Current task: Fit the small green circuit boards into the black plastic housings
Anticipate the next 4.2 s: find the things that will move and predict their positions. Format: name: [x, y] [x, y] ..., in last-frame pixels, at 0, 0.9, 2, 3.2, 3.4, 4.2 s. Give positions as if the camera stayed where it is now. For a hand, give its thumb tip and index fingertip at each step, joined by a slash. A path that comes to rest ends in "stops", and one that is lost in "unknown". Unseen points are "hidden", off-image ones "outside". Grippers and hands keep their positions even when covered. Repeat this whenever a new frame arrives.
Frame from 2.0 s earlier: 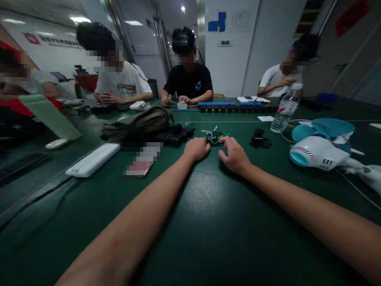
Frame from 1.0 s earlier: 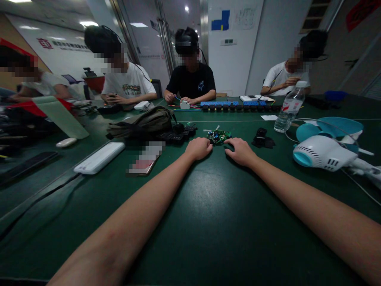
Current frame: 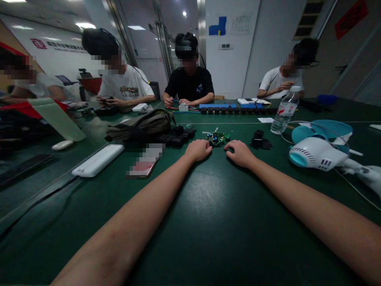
left hand: [210, 148]/[207, 151] [191, 142]/[185, 136] [218, 149]/[216, 150] [218, 168]/[224, 157] [217, 167]/[223, 156] [216, 165]/[223, 153]
right hand: [227, 152]/[223, 151] [227, 152]/[223, 151] [219, 168]/[218, 154] [228, 169]/[225, 158] [228, 167]/[225, 157] [228, 166]/[225, 155]

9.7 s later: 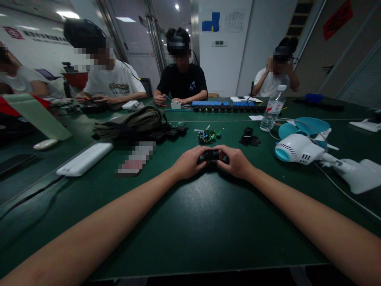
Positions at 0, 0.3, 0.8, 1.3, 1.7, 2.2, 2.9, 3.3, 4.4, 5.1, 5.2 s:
left hand: [208, 163]/[213, 151] [207, 163]/[211, 152] [208, 160]/[207, 149] [208, 162]/[211, 148] [207, 161]/[211, 153] [207, 161]/[211, 152] [208, 162]/[211, 153] [208, 162]/[210, 153] [209, 161]/[209, 155] [209, 161]/[208, 157] [209, 161]/[206, 159]

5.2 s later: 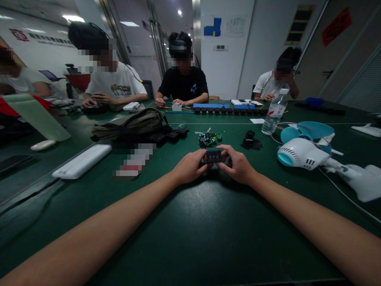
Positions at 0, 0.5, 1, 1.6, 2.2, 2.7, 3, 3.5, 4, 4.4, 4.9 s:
left hand: [210, 165]/[207, 162] [209, 165]/[208, 162] [212, 165]/[213, 155] [211, 166]/[214, 153] [211, 166]/[215, 152] [211, 165]/[214, 154] stops

